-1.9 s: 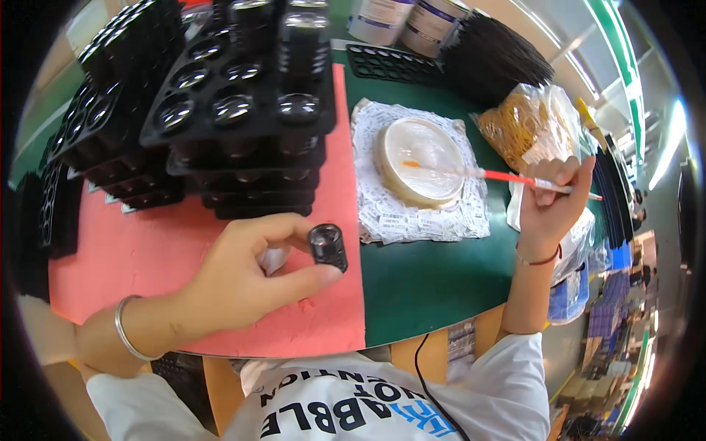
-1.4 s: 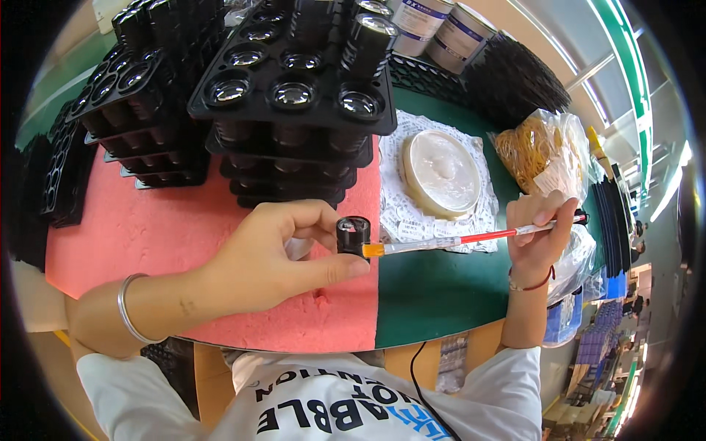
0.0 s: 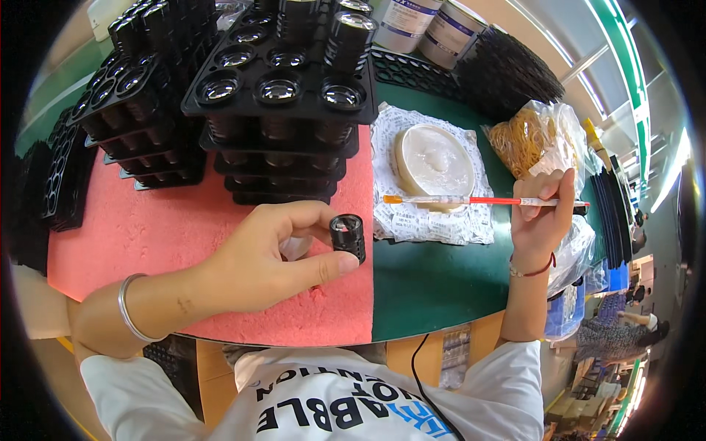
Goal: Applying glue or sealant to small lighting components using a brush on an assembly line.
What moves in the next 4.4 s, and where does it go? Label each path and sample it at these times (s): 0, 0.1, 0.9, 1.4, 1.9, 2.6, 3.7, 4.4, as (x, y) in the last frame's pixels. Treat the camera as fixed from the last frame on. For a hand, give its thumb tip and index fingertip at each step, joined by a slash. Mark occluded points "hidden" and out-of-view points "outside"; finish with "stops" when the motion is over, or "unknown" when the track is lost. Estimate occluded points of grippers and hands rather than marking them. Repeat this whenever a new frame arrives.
red-handled glue brush: (491, 201) (493, 200) (486, 212) (489, 216) (486, 220) (482, 234) (473, 220) (472, 215)
right hand: (571, 172)/(548, 199) (572, 170)/(550, 196) (564, 171)/(541, 199) (564, 167)/(544, 195) (562, 167)/(542, 195) (549, 165)/(518, 198) (560, 193)/(525, 210) (552, 190)/(526, 206)

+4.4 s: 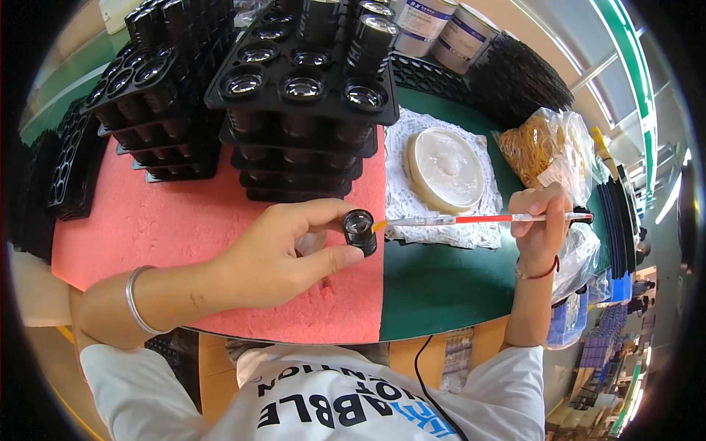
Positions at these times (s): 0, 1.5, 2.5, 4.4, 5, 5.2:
red-handled glue brush: (482, 219) (488, 238) hidden (480, 245) (493, 242) (493, 244)
black cylindrical lens component: (360, 232) (363, 241) (364, 243) (367, 255) stops
left hand: (353, 259)/(364, 233) (362, 269)/(365, 245) (361, 276)/(362, 251) (364, 288)/(363, 260) stops

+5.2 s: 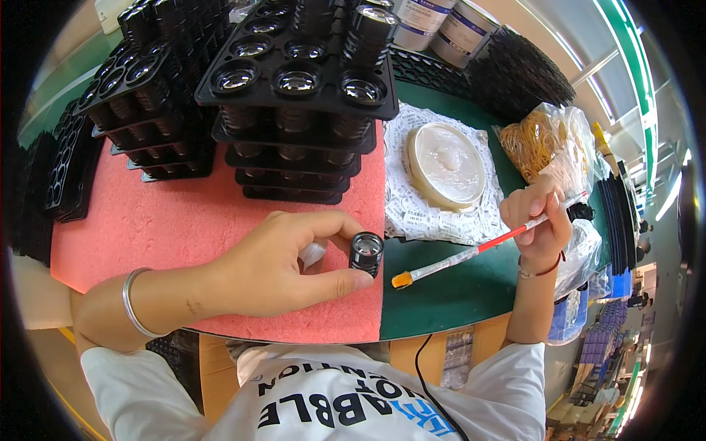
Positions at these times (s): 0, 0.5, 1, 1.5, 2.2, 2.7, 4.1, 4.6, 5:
red-handled glue brush: (494, 241) (492, 242) (487, 240) (484, 242) (483, 241) (485, 241) (487, 245) (480, 246) (488, 250)
right hand: (557, 192)/(538, 212) (555, 196)/(536, 214) (553, 198)/(532, 215) (547, 201)/(527, 218) (548, 201)/(525, 217) (547, 200)/(526, 218) (547, 202)/(523, 218) (533, 205)/(509, 221) (549, 202)/(527, 218)

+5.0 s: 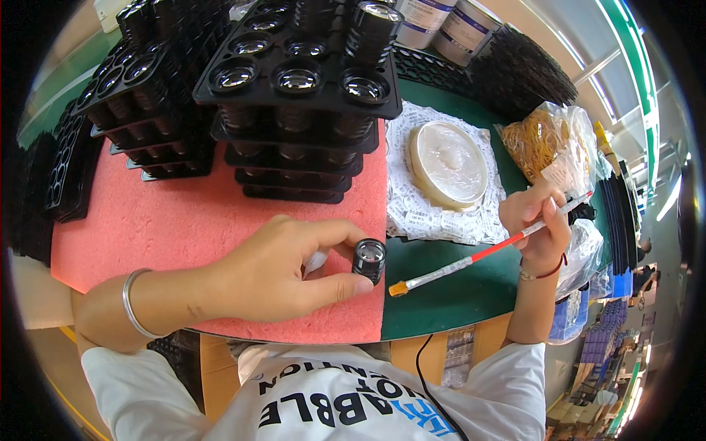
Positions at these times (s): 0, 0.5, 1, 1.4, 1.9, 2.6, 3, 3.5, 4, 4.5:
red-handled glue brush: (491, 250) (506, 251) (500, 230) (484, 227) (490, 218) (508, 218) (508, 220) (516, 215) (564, 224) (538, 226)
black cylindrical lens component: (368, 259) (366, 248) (363, 241) (360, 241) (363, 244) hidden (117, 39) outside hidden hidden
black cylindrical lens component: (314, 13) (314, 13) (314, 13) (314, 13) (314, 13) (314, 13) (314, 13) (314, 13) (289, 5) (350, 283)
left hand: (361, 288)/(365, 260) (359, 275)/(374, 246) (367, 274)/(358, 257) (365, 271)/(358, 254) (362, 273)/(375, 242) unknown
right hand: (552, 202)/(530, 218) (567, 194)/(547, 213) (564, 219)/(545, 217) (541, 220)/(528, 217) (548, 202)/(532, 206) (566, 198)/(551, 205) (566, 199)/(549, 206) (566, 190)/(545, 206) (577, 202)/(558, 213) (530, 199)/(535, 219)

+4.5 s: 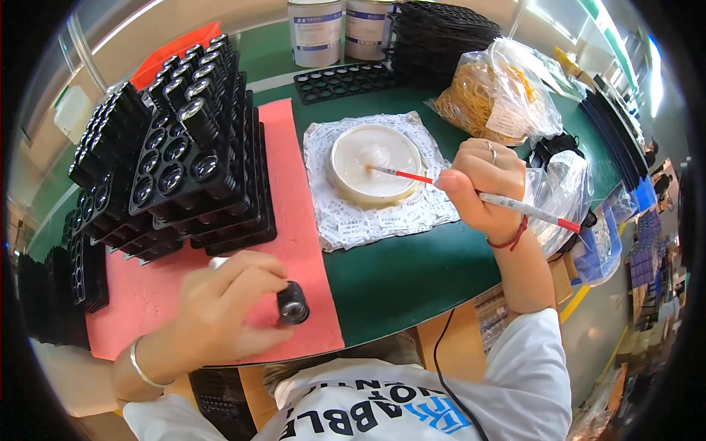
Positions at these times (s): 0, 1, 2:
red-handled glue brush: (463, 192) (460, 183) (404, 207)
black cylindrical lens component: (291, 303) (292, 247) (293, 247)
left hand: (280, 316)/(276, 289) (284, 269)/(289, 245) (281, 266)/(288, 241)
right hand: (436, 169)/(460, 185) (538, 128)/(508, 169) (468, 160)/(453, 191)

